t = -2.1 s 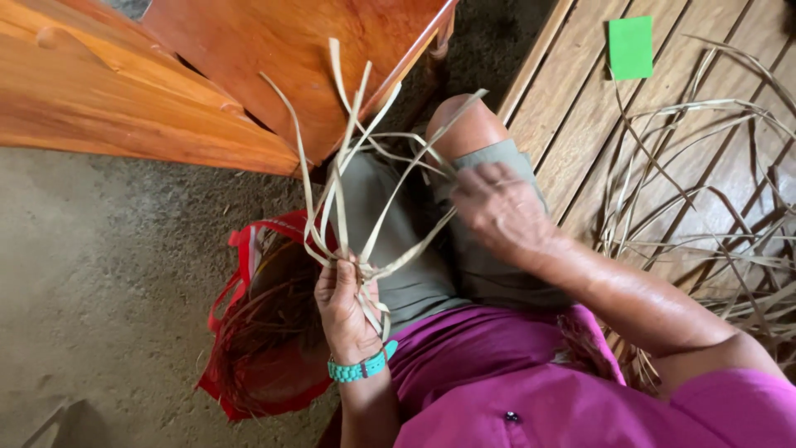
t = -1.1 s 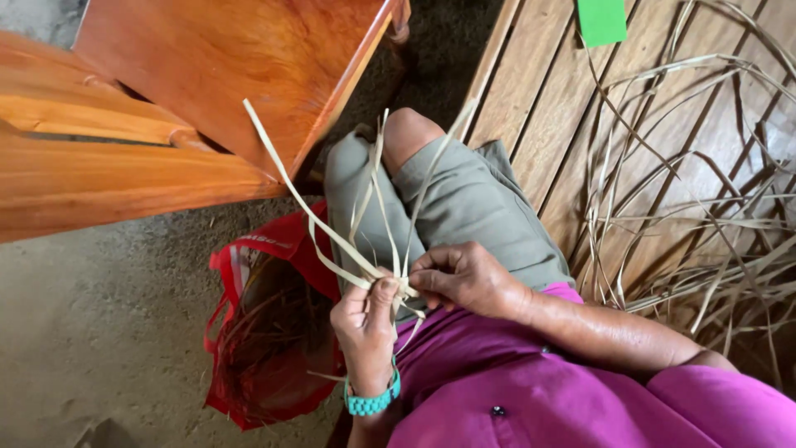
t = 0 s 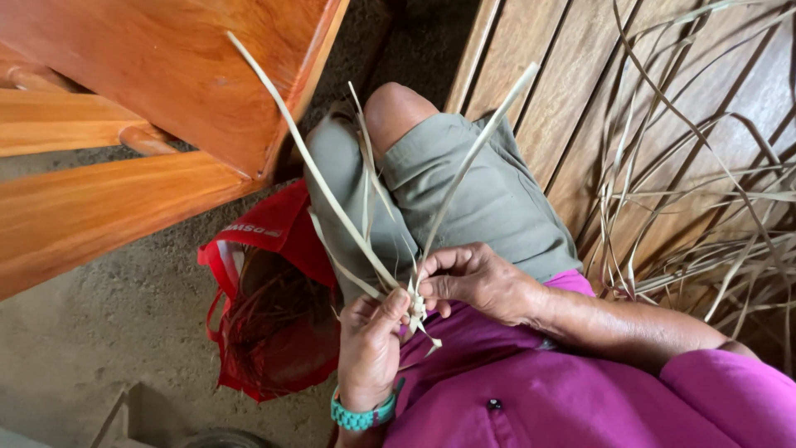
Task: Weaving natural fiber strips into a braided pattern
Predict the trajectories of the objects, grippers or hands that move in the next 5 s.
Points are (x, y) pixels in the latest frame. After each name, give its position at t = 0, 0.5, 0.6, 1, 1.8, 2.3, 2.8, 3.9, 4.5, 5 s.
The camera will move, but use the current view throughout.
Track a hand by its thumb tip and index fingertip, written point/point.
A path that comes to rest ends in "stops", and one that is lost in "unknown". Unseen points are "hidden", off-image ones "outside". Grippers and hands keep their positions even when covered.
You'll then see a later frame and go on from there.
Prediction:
pale fiber strip braid with loose ends: (414, 299) (418, 299) (418, 300) (415, 298) (413, 297) (416, 297) (414, 297) (407, 291) (406, 282) (403, 282)
left hand: (398, 298)/(399, 304) (402, 295)/(411, 295) (403, 293)/(417, 293) (404, 294)/(415, 290) (406, 311)/(408, 302) (417, 317)/(404, 311) (407, 314)/(404, 296) (396, 287)/(396, 279) (401, 299)/(399, 284) (400, 296)/(403, 280)
right hand: (425, 290)/(416, 290) (429, 286)/(416, 283) (430, 287)/(421, 284) (430, 287)/(416, 279) (421, 285)/(414, 287) (425, 283)/(415, 281) (425, 283)/(414, 280) (422, 294)/(417, 282) (422, 286)/(417, 276) (418, 287)/(411, 273)

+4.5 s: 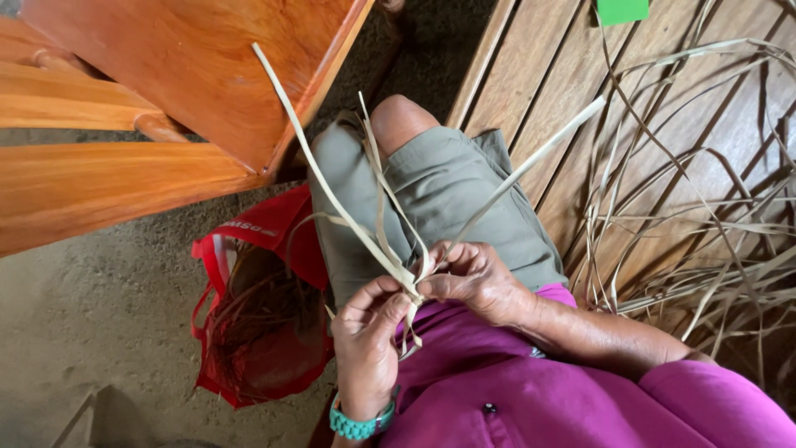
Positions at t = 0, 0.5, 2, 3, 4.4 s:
left hand: (404, 300)/(402, 286) (402, 298)/(405, 282) (392, 292)/(397, 283) stops
right hand: (425, 289)/(421, 278) (421, 289)/(416, 275) (418, 289)/(413, 280) (416, 285)/(414, 285) (417, 273)/(409, 271)

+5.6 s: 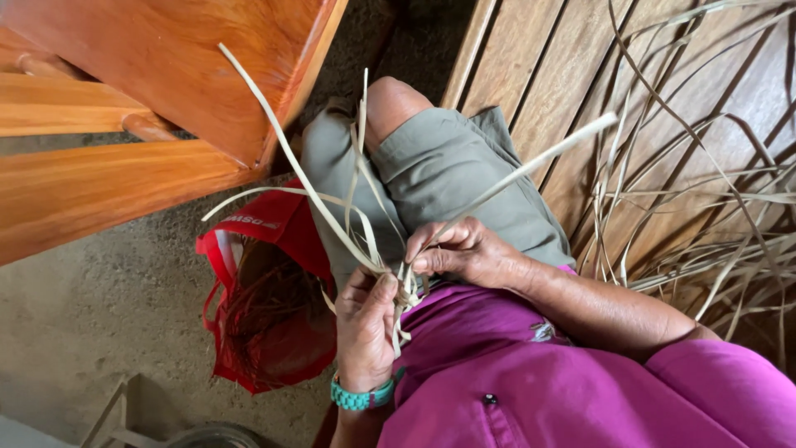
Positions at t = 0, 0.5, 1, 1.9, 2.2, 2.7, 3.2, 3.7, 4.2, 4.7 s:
pale fiber strip braid with loose ends: (402, 281) (403, 278) (410, 283) (400, 284) (385, 285) (384, 287) (386, 286) (386, 280) (390, 279) (390, 275)
left hand: (388, 282)/(388, 276) (396, 280)/(399, 276) (399, 278)/(399, 265) (390, 278)/(393, 273) (378, 284)/(373, 273) (377, 285)/(371, 273) (380, 285)/(375, 274) (377, 295)/(381, 285) (377, 287)/(379, 277) (384, 291)/(384, 277)
right hand: (417, 265)/(414, 268) (412, 260)/(411, 270) (429, 244)/(422, 236) (418, 272)/(412, 277) (407, 302)/(398, 294) (398, 303)/(396, 303) (397, 309)/(388, 302) (398, 296)/(397, 294) (398, 298)/(392, 296) (398, 291)/(392, 291)

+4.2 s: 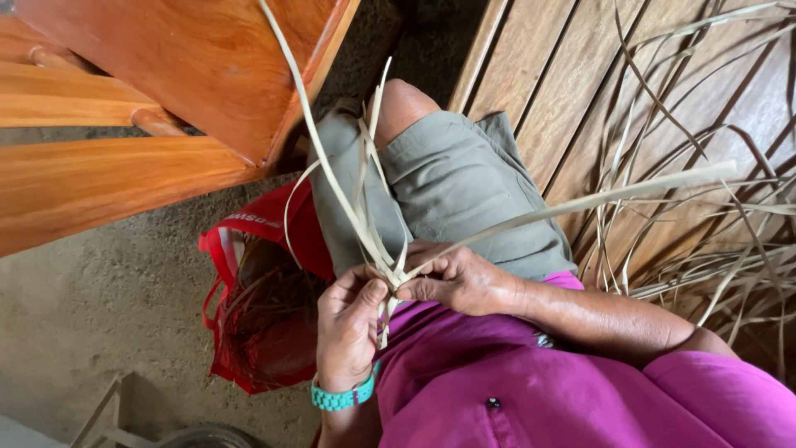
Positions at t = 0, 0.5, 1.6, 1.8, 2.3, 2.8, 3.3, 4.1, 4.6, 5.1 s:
left hand: (381, 285)/(383, 276) (389, 289)/(388, 276) (389, 282)/(399, 278) (388, 282)/(391, 267) (392, 274)/(402, 271) (386, 273)/(395, 264) (387, 275)/(386, 265) (368, 278)/(397, 287) (388, 283)/(398, 278) (392, 280)/(401, 272)
right hand: (403, 296)/(397, 295) (403, 290)/(396, 290) (403, 294)/(400, 293) (408, 285)/(391, 268) (409, 266)/(404, 267) (410, 258)/(409, 259) (415, 274)/(401, 249) (412, 264)/(405, 267) (416, 269)/(406, 269) (419, 260)/(409, 266)

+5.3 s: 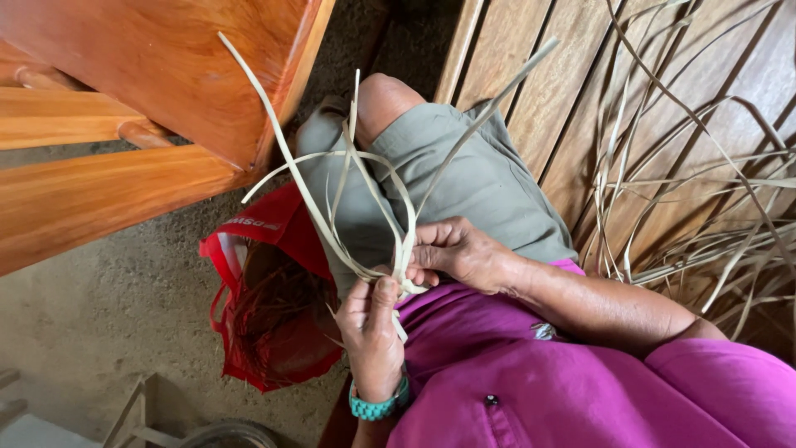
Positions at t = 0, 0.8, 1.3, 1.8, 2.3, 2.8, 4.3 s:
pale fiber strip braid with loose ends: (399, 276) (393, 273) (391, 269) (391, 271) (392, 270) (393, 270) (392, 259)
left hand: (387, 282)/(401, 281) (385, 281)/(386, 264) (387, 279)/(390, 264) (381, 276)/(384, 263) (382, 285)/(386, 268) (377, 277)/(389, 268) (397, 280)/(391, 262)
right hand: (408, 257)/(401, 267) (413, 282)/(394, 268) (406, 270)/(392, 266) (407, 281)/(390, 270) (405, 268)/(393, 264) (404, 270)/(395, 264) (406, 262)/(400, 257)

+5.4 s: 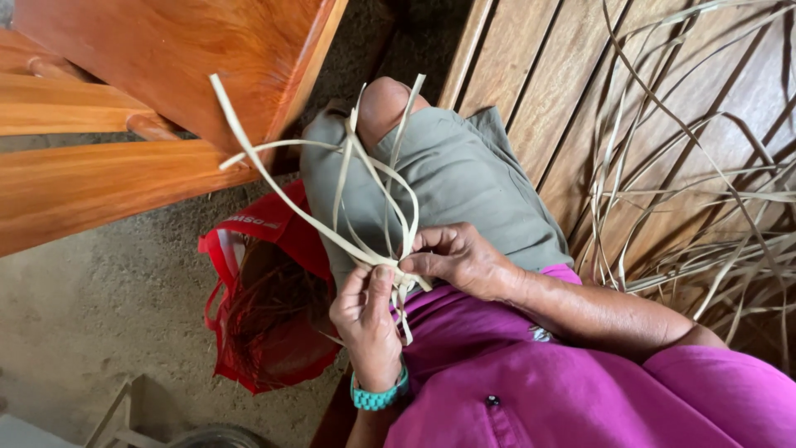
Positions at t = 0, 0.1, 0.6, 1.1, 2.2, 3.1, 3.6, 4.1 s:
pale fiber strip braid with loose ends: (397, 269) (398, 269) (397, 267) (400, 273) (398, 269) (392, 272) (388, 266) (391, 250)
left hand: (383, 271)/(386, 255) (384, 271)/(390, 257) (376, 264)/(385, 264) (390, 279)/(402, 266) (389, 273)/(391, 258) (393, 289)/(392, 272) (383, 278)/(389, 267) (384, 272)/(382, 262)
right hand: (410, 267)/(400, 264) (410, 266)/(403, 265) (410, 265)/(397, 263) (410, 276)/(403, 270) (408, 273)/(402, 273) (403, 278)/(397, 272) (412, 273)/(401, 259) (396, 196)/(386, 192)

